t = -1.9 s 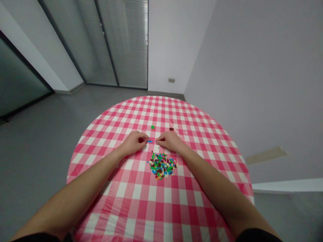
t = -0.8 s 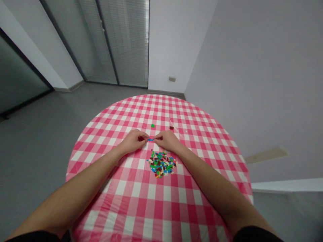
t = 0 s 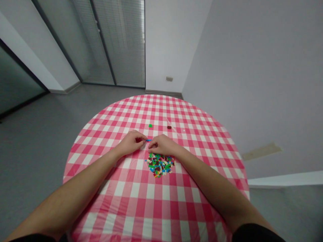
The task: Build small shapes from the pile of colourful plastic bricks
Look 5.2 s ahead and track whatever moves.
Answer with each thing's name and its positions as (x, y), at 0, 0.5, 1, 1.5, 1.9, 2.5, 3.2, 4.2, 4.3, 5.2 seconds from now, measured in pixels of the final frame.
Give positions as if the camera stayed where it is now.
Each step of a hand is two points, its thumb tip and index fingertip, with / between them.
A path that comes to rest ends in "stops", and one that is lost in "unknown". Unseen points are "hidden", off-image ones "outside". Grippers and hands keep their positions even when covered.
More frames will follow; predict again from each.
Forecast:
left hand: (144, 141)/(147, 141) (144, 141)/(148, 141) (144, 141)/(147, 140) (143, 140)/(147, 140) (143, 140)/(147, 140) (143, 141)/(147, 140) (143, 140)/(146, 141) (143, 140)/(146, 141) (142, 140)/(147, 140) (148, 151)/(150, 152)
right hand: (149, 151)/(148, 150) (150, 150)/(150, 151) (153, 151)/(151, 153) (163, 133)/(161, 135) (175, 131)/(174, 132) (175, 132)/(172, 131) unknown

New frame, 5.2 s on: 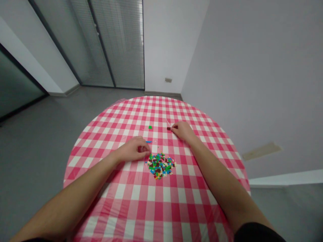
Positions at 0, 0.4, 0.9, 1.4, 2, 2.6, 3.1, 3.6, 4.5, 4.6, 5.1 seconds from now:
tiny blue brick: (146, 162) hidden hidden hidden (145, 143) stops
left hand: (148, 153)/(150, 153) (149, 163)/(147, 164) (149, 159)/(146, 162) (145, 157)/(146, 161) (143, 143)/(144, 143) stops
right hand: (171, 129)/(171, 130) (162, 152)/(158, 152) (162, 156)/(157, 155) (161, 149)/(159, 148) (163, 141)/(160, 141) (152, 141)/(150, 140) (151, 140)/(149, 140) (151, 140)/(150, 140) (149, 143)/(147, 142) stops

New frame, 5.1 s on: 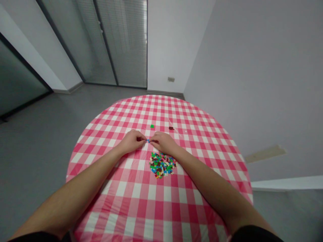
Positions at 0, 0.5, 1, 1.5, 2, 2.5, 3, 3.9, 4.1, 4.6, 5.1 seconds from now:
left hand: (145, 141)/(147, 141) (145, 141)/(147, 141) (149, 142)/(149, 140) (149, 141)/(148, 142) (148, 141)/(148, 141) (148, 142)/(148, 143) (152, 156)/(153, 158) stops
right hand: (150, 143)/(148, 142) (153, 140)/(152, 139) (153, 138)/(152, 140) (151, 140)/(151, 140) (152, 140)/(151, 140) (155, 155)/(150, 155) (156, 154)/(155, 154) (159, 159)/(154, 158) (158, 160)/(154, 160) (157, 156)/(155, 156) (157, 157)/(155, 156)

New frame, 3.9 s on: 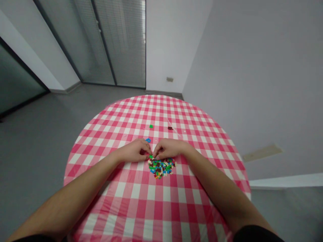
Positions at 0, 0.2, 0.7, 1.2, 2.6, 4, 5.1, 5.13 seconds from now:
small green brick: (151, 157) (152, 157) (151, 158) (152, 158) (153, 153) (154, 141) (152, 135) (152, 135)
left hand: (150, 157)/(152, 159) (150, 158)/(152, 158) (151, 159)/(151, 160) (150, 158)/(152, 159) (151, 153)/(150, 156) (150, 147)/(150, 150) (145, 139)/(146, 141) (145, 139)/(146, 141)
right hand: (158, 159)/(153, 159) (158, 160)/(153, 160) (156, 157)/(154, 156) (156, 157)/(155, 156) (156, 155)/(154, 154) (154, 140)/(155, 141) (153, 136)/(151, 134) (153, 135)/(151, 133)

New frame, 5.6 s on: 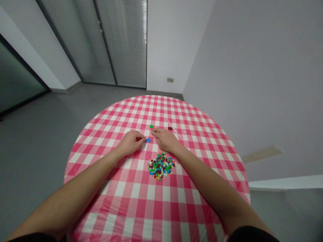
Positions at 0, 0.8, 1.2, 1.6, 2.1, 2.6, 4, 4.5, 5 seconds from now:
tiny green brick: hidden hidden hidden hidden hidden (161, 149) (157, 134) (153, 131) (152, 128)
right hand: (156, 138)/(150, 134) (157, 136)/(150, 132) (156, 137)/(148, 134) (158, 135)/(150, 132) (162, 147)/(158, 148) (163, 149)/(161, 150) (158, 135)/(156, 134) (157, 135)/(153, 132) (160, 135)/(153, 130)

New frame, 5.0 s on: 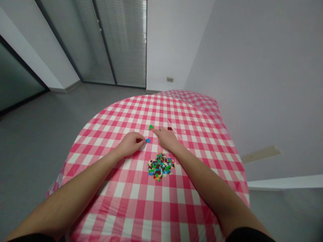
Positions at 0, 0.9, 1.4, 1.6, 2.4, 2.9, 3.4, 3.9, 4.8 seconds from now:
right hand: (159, 135)/(153, 130) (164, 152)/(159, 152) (170, 144)/(167, 146) (177, 136)/(174, 136) (172, 140)/(169, 139) (173, 142)/(172, 144) (168, 140)/(166, 141) (161, 152)/(158, 152) (161, 149)/(159, 151)

